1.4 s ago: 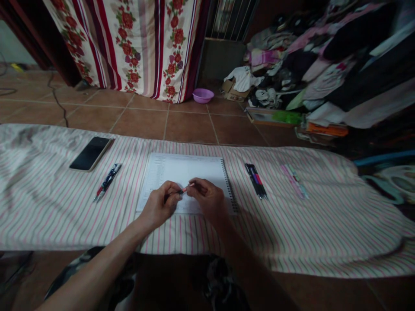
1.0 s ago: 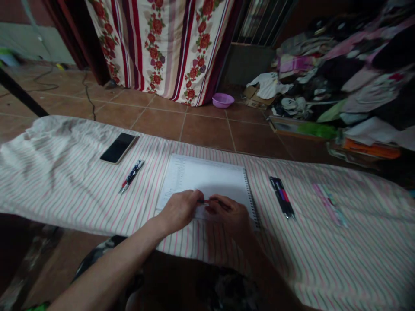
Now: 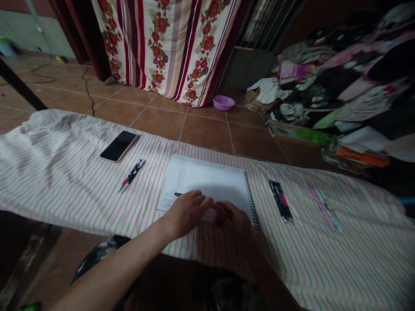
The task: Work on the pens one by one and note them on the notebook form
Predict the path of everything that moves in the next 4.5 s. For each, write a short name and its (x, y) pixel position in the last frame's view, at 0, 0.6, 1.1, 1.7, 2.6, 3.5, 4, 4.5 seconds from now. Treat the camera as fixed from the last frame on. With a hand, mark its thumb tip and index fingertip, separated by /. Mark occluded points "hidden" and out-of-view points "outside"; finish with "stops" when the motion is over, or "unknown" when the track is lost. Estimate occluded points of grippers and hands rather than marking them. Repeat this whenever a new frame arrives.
left hand: (205, 208)/(207, 211) (205, 213)/(213, 208) (206, 207)/(210, 204) (198, 204)/(207, 201) (204, 212)/(205, 213) (197, 184)/(192, 193) (202, 190)/(200, 193) (196, 185)/(195, 188)
right hand: (214, 204)/(211, 210) (215, 198)/(213, 222) (213, 195)/(204, 206) (207, 198)/(207, 197) (208, 205)/(206, 219) (206, 193)/(209, 204) (212, 192)/(218, 211) (207, 195)/(207, 199)

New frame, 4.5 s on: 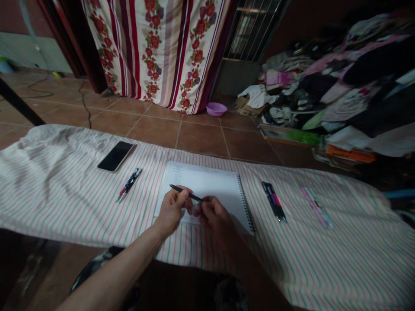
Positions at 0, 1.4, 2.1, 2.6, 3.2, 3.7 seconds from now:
left hand: (191, 190)/(191, 193) (190, 189)/(189, 196) (184, 183)/(181, 191) (186, 185)/(183, 194) stops
right hand: (202, 199)/(202, 203) (201, 200)/(200, 211) (198, 201)/(198, 198) (200, 201)/(195, 205) (199, 201)/(196, 198) (200, 203)/(196, 200)

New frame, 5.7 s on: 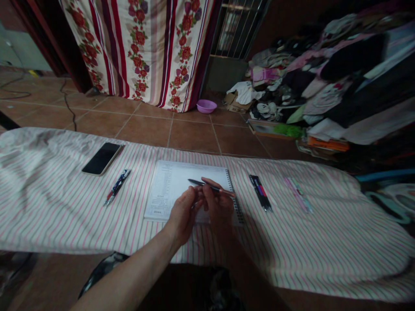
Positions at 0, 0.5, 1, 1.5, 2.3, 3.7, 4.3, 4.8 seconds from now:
black pen with orange end: (211, 187) (234, 197) (238, 200) (245, 206) (241, 206) (237, 193) (245, 199) (239, 201)
left hand: (193, 187)/(206, 189) (204, 231)/(209, 227) (207, 226)/(210, 220) (215, 228)/(218, 221) (213, 227)/(219, 221) (212, 227)/(214, 223) (207, 228)/(212, 223) (206, 228)/(212, 222)
right hand: (204, 186)/(201, 180) (223, 191)/(218, 193) (225, 196)/(224, 194) (230, 199)/(226, 198) (227, 202)/(223, 204) (222, 189)/(221, 192) (232, 199)/(229, 201) (226, 202)/(225, 203)

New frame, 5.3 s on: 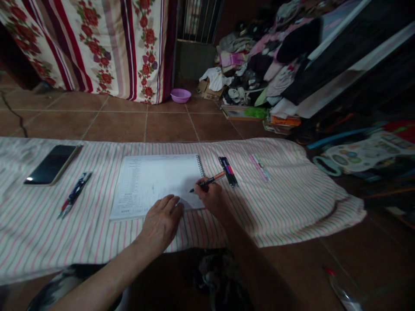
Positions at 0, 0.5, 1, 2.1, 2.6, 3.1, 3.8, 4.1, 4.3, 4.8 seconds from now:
black pen with orange end: (207, 182) (208, 182) (222, 175) (268, 170) (253, 165) (242, 169) (235, 171) stops
left hand: (178, 214)/(183, 207) (178, 213)/(184, 207) (179, 217)/(184, 211) (184, 221)/(188, 215) stops
right hand: (196, 186)/(196, 188) (196, 185)/(196, 186) (207, 175)/(207, 176) (255, 170)/(254, 166) (247, 173)/(256, 170) (242, 176)/(244, 175) (237, 175)/(237, 175) (239, 176)/(237, 174) (241, 176)/(238, 172) (242, 173)/(238, 168)

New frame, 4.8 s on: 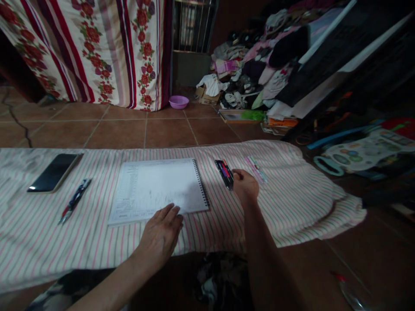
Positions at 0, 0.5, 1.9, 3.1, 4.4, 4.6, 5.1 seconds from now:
black and white patterned pen: (77, 200) (77, 200) (79, 192) (83, 189) (142, 198) (143, 199) (144, 194)
left hand: (178, 225)/(184, 218) (179, 223)/(180, 225) (83, 191)/(85, 190) (89, 188)/(88, 189) (143, 193)/(146, 191) (146, 195)/(149, 190) (141, 190)/(147, 194)
right hand: (237, 175)/(233, 171) (196, 171)/(193, 168) (163, 177)/(160, 176) (165, 175)/(161, 175) (152, 177)/(150, 183) (149, 179)/(152, 187) (154, 175)/(153, 181)

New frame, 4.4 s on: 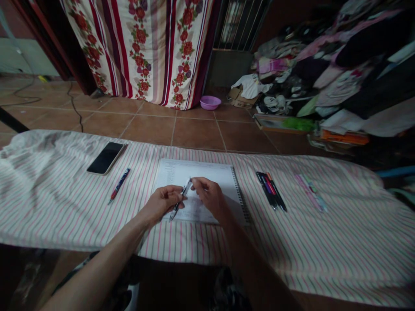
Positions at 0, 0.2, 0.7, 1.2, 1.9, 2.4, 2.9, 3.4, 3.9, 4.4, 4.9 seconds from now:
black and white patterned pen: (181, 199) (182, 200) (184, 196) (184, 196) (183, 197) (183, 199) (183, 199) (178, 190) (167, 173) (178, 180) (190, 182)
left hand: (187, 196)/(186, 193) (190, 199)/(189, 193) (185, 192)/(188, 196) (184, 192)/(187, 197) (186, 196)/(187, 204) (187, 197)/(186, 207) (187, 197)/(189, 205) (181, 185)/(184, 191) (173, 178)/(171, 174) (183, 184)/(182, 178) (182, 183)/(188, 181)
right hand: (194, 180)/(190, 186) (191, 182)/(191, 190) (197, 179)/(194, 185) (197, 179)/(192, 183) (195, 181)/(191, 185) (194, 181)/(191, 187) (193, 181)/(190, 188) (195, 179)/(189, 182) (191, 183)/(186, 182) (198, 180)/(196, 179) (205, 177)/(203, 174)

